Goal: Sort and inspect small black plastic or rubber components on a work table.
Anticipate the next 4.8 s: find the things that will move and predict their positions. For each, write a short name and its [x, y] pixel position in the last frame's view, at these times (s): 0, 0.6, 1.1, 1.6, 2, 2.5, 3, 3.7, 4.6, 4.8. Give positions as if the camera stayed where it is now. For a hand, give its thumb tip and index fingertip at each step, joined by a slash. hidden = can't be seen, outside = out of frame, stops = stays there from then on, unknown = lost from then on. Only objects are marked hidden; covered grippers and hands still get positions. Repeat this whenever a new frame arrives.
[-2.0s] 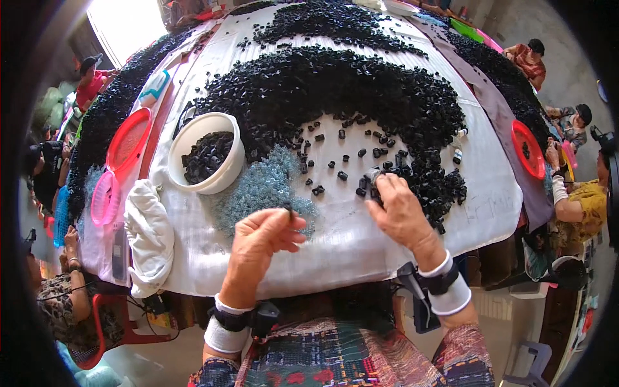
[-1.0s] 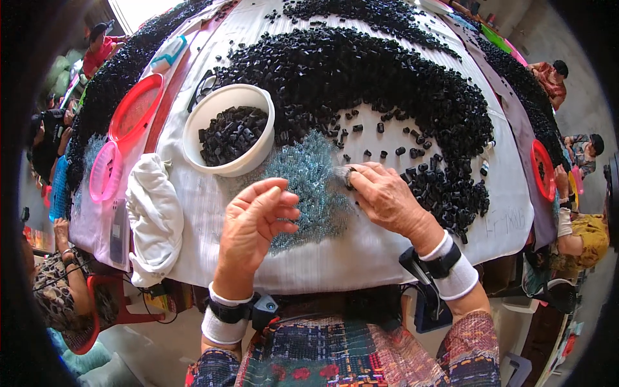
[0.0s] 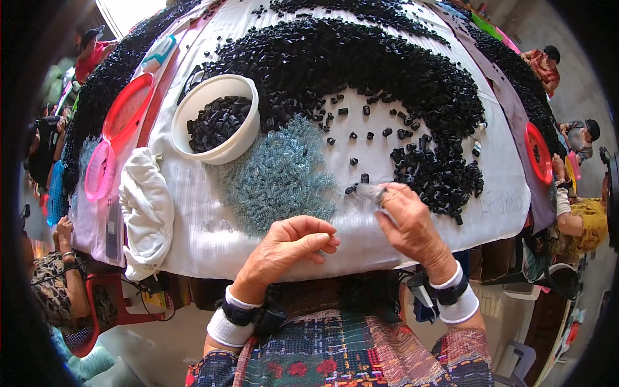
small black plastic cap: [365, 179] [365, 179] [340, 199] [316, 218] [319, 221] [334, 217] [340, 218] [342, 216] [338, 215] [337, 215]
left hand: [325, 235]/[333, 231] [322, 235]/[330, 231] [321, 229]/[329, 224] [309, 220]/[316, 211] [312, 223]/[318, 216] [330, 226]/[329, 214] [336, 227]/[334, 214] [338, 229]/[338, 218] unknown
right hand: [380, 214]/[375, 197] [384, 188]/[384, 175] [362, 205]/[358, 184] [377, 207]/[381, 194] [369, 195]/[368, 189] [354, 224]/[346, 204] [351, 225]/[342, 208] [356, 226]/[354, 210] [378, 200]/[378, 188] [379, 201]/[380, 194]

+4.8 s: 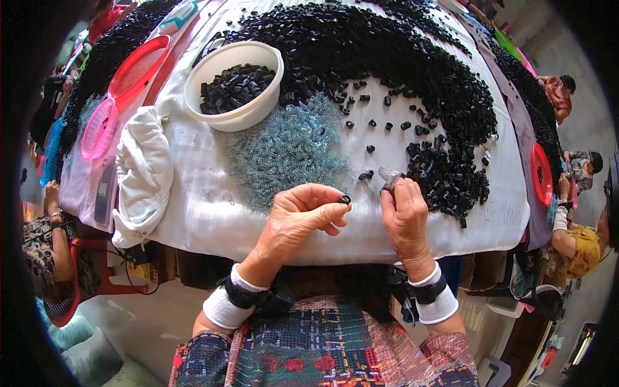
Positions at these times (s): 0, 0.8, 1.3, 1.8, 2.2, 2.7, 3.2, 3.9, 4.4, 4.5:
small black plastic cap: [345, 200] [356, 205] [357, 205] [356, 205] [358, 208] hidden hidden [340, 192] [234, 71] hidden
left hand: [339, 207]/[340, 197] [354, 215]/[352, 206] [356, 210]/[354, 206] [350, 207]/[351, 209] [355, 213]/[354, 216] [354, 212]/[353, 213] [352, 211]/[352, 214] [332, 193]/[339, 204] [221, 75]/[244, 78] [223, 71]/[244, 73]
right hand: [389, 192]/[391, 184] [367, 205]/[375, 190] [368, 210]/[370, 207] [343, 227]/[359, 195] [347, 225]/[362, 206] [350, 221]/[363, 211] [346, 226]/[362, 214] [376, 208]/[388, 192] [390, 191]/[393, 172] [381, 186]/[381, 169]

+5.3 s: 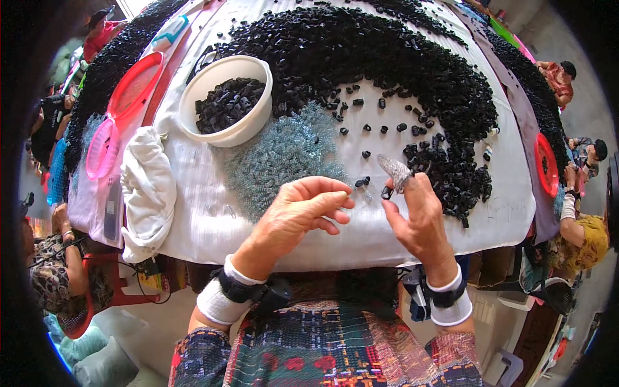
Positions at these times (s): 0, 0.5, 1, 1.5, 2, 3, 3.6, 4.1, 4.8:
small black plastic cap: [387, 193] [335, 210] [340, 208] [347, 212] [350, 216] [341, 215] [342, 213] [346, 213] [349, 215]
left hand: [338, 192]/[346, 190] [332, 203]/[336, 194] [336, 212]/[336, 205] [347, 217]/[346, 205] [350, 223]/[351, 212] [339, 222]/[340, 215] [340, 221]/[341, 214] [345, 221]/[345, 212] [349, 224]/[348, 213]
right hand: [391, 205]/[393, 181] [393, 200]/[399, 182] [375, 209]/[379, 193] [366, 222]/[365, 204] [367, 215]/[368, 195] [377, 186]/[375, 178] [374, 189]/[374, 179] [369, 210]/[372, 195] [362, 213]/[365, 200]

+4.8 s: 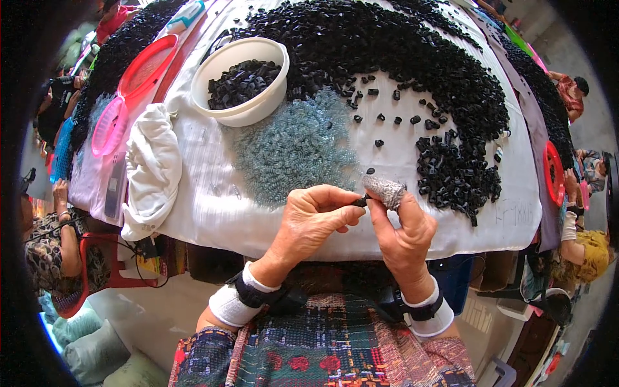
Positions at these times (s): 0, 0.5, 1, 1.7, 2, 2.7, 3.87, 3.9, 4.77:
small black plastic cap: [360, 202] [363, 198] [365, 187] [364, 207] [363, 210] hidden hidden hidden [365, 198]
left hand: [360, 211]/[359, 201] [364, 203]/[362, 201] [358, 190]/[359, 190] [360, 194]/[362, 196] [359, 196]/[361, 200] [362, 198]/[363, 201] [361, 196]/[364, 199] [361, 197]/[363, 200] [364, 207]/[364, 199]
right hand: [374, 201]/[377, 188] [374, 203]/[379, 200] [368, 206]/[384, 180] [355, 209]/[374, 199] [356, 210]/[374, 208] [357, 210]/[376, 207] [357, 206]/[374, 204] [357, 206]/[374, 205] [372, 199]/[372, 184]

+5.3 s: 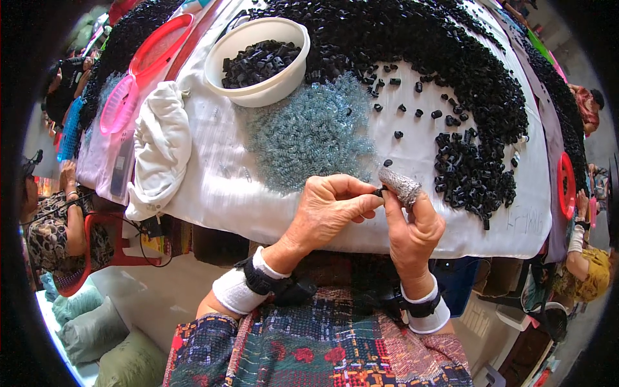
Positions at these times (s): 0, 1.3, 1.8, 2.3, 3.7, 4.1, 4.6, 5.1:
small black plastic cap: [378, 193] hidden hidden [376, 195] [355, 161] [264, 67] hidden hidden
left hand: [377, 199]/[374, 193] [372, 189]/[374, 194] [372, 189]/[374, 194] [365, 182]/[373, 194] [341, 154]/[352, 164] [249, 72]/[270, 73] [269, 95]/[288, 89] [308, 133]/[323, 133]
right hand: [388, 195]/[393, 181] [366, 198]/[379, 181] [366, 201]/[383, 195] [369, 199]/[386, 196] [399, 190]/[411, 177] [424, 150]/[432, 133] [384, 95]/[379, 80] [375, 99]/[374, 80]

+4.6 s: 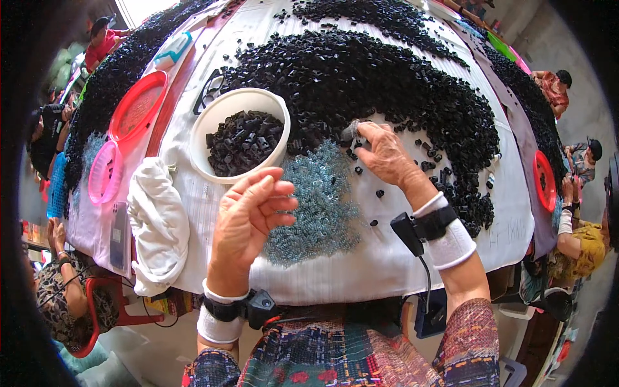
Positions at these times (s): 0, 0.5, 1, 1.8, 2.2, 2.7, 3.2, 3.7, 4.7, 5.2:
handful of black plastic parts: [358, 143] [354, 147] [359, 167] [364, 204] [380, 215] [387, 210] stops
left hand: [261, 179]/[276, 169] [301, 211]/[313, 206] [328, 230]/[339, 211] [343, 255]/[355, 251] [335, 250]/[350, 247] [337, 254]/[351, 251] [342, 255]/[352, 251] [338, 244]/[341, 237] [344, 259]/[346, 251] [345, 261]/[346, 253]
right hand: [362, 151]/[355, 136] [354, 155]/[351, 136] [362, 174]/[363, 160] [374, 215]/[369, 201] [391, 222]/[389, 211] [403, 213]/[403, 202] [384, 208]/[387, 192] [355, 263]/[357, 249] [403, 236]/[406, 224] [397, 231]/[393, 220]

